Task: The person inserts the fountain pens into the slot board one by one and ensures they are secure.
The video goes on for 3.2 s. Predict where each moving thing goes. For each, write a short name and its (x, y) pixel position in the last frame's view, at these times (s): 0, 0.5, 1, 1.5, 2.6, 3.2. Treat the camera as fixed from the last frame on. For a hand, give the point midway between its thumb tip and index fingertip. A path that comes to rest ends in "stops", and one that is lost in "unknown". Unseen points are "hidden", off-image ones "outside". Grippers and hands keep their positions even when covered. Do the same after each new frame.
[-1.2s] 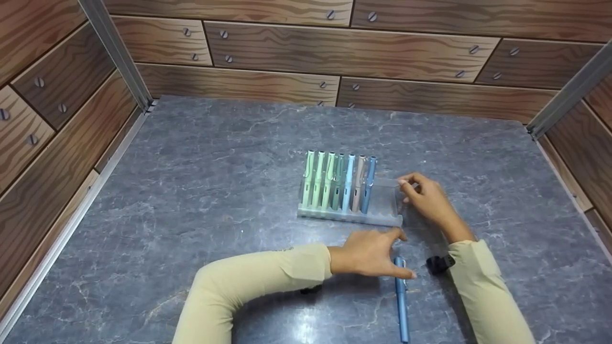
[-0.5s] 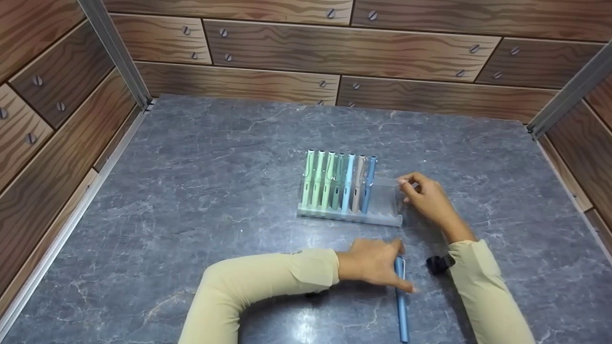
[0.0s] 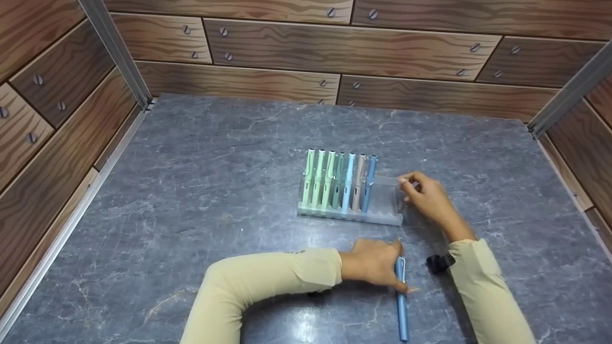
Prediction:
blue fountain pen: (402, 299) (395, 297) (394, 289) (398, 256) (384, 193) (383, 189)
left hand: (409, 276) (402, 275) (405, 266) (411, 237) (395, 183) (395, 182)

